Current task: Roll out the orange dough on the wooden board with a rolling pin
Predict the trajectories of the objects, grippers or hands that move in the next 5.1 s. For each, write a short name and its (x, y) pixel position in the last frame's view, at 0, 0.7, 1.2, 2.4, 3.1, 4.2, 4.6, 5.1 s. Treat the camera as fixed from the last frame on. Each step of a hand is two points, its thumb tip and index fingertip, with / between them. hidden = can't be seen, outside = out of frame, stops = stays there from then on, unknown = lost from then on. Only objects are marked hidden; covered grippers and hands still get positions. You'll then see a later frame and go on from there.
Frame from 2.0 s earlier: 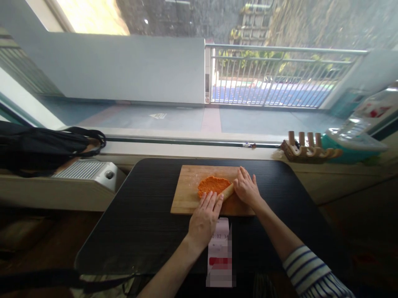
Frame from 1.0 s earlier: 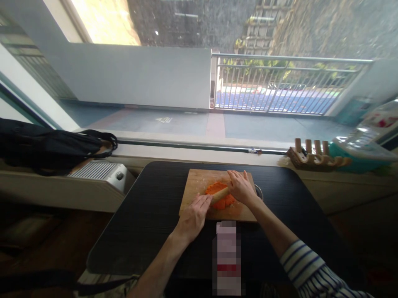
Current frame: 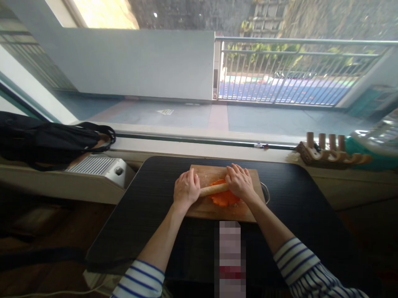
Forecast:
wooden rolling pin: (213, 190) (212, 185) (211, 181) (212, 185) (214, 191) (220, 200) (223, 203) (226, 205)
left hand: (196, 176)/(194, 170) (192, 167)/(191, 164) (193, 159)/(192, 158) (197, 168)/(197, 170) (199, 182)/(198, 176) (211, 205)/(206, 195) (214, 211)/(209, 201) (215, 215)/(212, 203)
right hand: (230, 175)/(227, 167) (229, 172)/(228, 166) (229, 170)/(227, 164) (229, 175)/(227, 167) (229, 181)/(228, 170) (234, 190)/(233, 177) (239, 194)/(237, 180) (242, 201)/(241, 186)

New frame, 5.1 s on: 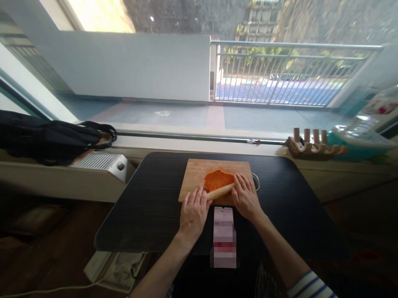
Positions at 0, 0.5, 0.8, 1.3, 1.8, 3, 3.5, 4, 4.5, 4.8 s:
wooden rolling pin: (220, 192) (222, 194) (225, 193) (223, 188) (218, 187) (213, 180) (211, 176) (211, 173) (211, 172) (211, 176)
left hand: (210, 200)/(208, 191) (208, 200)/(209, 192) (212, 200)/(213, 192) (216, 195)/(213, 191) (216, 193)/(207, 184) (203, 171)/(197, 165) (201, 161)/(196, 157) (202, 153)/(196, 152) (202, 152)/(199, 155) (201, 160)/(199, 161)
right hand: (235, 189)/(234, 176) (237, 195)/(237, 182) (240, 194)/(239, 183) (236, 178)/(234, 171) (230, 177)/(225, 171) (223, 167)/(223, 165) (223, 165)/(222, 162) (223, 164)/(222, 161) (223, 163)/(222, 161) (222, 169)/(223, 164)

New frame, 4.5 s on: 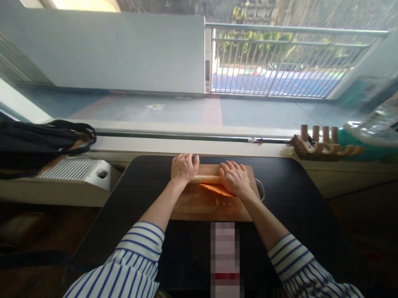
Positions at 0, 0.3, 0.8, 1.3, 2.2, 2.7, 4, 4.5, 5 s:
wooden rolling pin: (209, 180) (208, 184) (211, 195) (212, 202) (224, 176) (225, 175) (223, 193) (224, 190) (223, 201)
left hand: (198, 157)/(193, 159) (197, 167)/(195, 167) (198, 187)/(193, 179) (204, 209)/(196, 201) (209, 201)/(202, 194) (205, 195)/(201, 187) (211, 186)/(205, 175) (211, 180)/(206, 170) (212, 201)/(206, 187)
right hand: (222, 169)/(221, 165) (221, 177)/(222, 169) (223, 198)/(223, 181) (229, 208)/(223, 195) (229, 188)/(231, 185) (231, 188)/(234, 192) (235, 187)/(234, 174) (236, 180)/(234, 171) (238, 201)/(237, 184)

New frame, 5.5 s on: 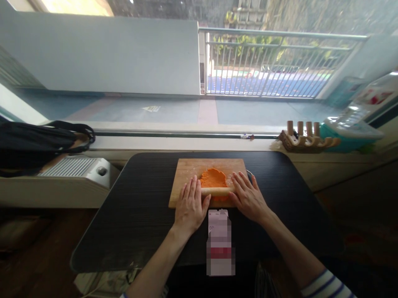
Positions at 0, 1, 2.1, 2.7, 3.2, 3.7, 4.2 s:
wooden rolling pin: (216, 191) (219, 178) (219, 171) (217, 176) (216, 182) (216, 189) (214, 193)
left hand: (208, 197)/(200, 181) (210, 165)/(203, 158) (208, 150)/(203, 148) (208, 162)/(203, 156) (207, 174)/(201, 165) (205, 188)/(201, 179) (206, 197)/(200, 182)
right hand: (230, 193)/(230, 178) (229, 166)/(228, 159) (228, 154)/(227, 152) (225, 165)/(225, 159) (225, 177)/(225, 167) (225, 191)/(226, 176) (226, 200)/(227, 182)

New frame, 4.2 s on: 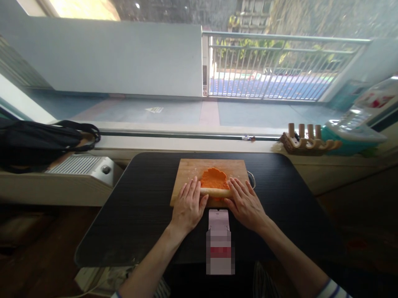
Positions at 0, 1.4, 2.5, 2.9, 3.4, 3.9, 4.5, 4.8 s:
wooden rolling pin: (215, 193) (210, 187) (208, 181) (206, 180) (206, 178) (207, 186) (207, 194) (208, 199)
left hand: (206, 197)/(201, 182) (197, 182)/(194, 174) (192, 172)/(190, 163) (192, 167)/(190, 158) (192, 162)/(191, 155) (195, 174)/(193, 165) (196, 192)/(192, 180) (202, 203)/(196, 190)
right hand: (226, 199)/(228, 182) (221, 174)/(212, 164) (212, 165)/(210, 160) (213, 163)/(212, 159) (215, 162)/(213, 159) (215, 175)/(215, 164) (217, 193)/(218, 174) (217, 202)/(218, 182)

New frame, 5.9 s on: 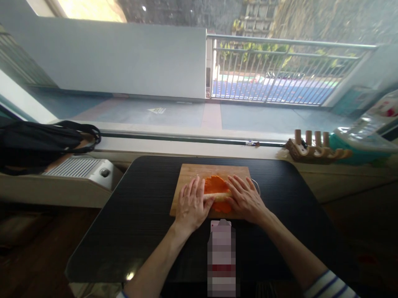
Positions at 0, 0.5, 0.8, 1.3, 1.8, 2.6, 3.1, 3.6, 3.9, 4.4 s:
wooden rolling pin: (218, 197) (217, 191) (217, 188) (217, 186) (217, 182) (218, 178) (216, 181) (214, 188) (214, 192) (212, 202)
left hand: (213, 197)/(205, 181) (212, 178)/(204, 167) (212, 173)/(204, 162) (211, 165)/(204, 157) (211, 158)/(205, 153) (214, 151)/(209, 150) (212, 157)/(208, 156) (208, 170)/(205, 166) (206, 178)/(201, 169) (202, 197)/(195, 185)
right hand: (228, 198)/(225, 183) (226, 185)/(226, 173) (227, 181)/(228, 171) (229, 177)/(228, 167) (231, 172)/(229, 164) (233, 168)/(230, 161) (230, 174)/(228, 166) (225, 188)/(225, 174) (223, 197)/(223, 181) (220, 216)/(218, 200)

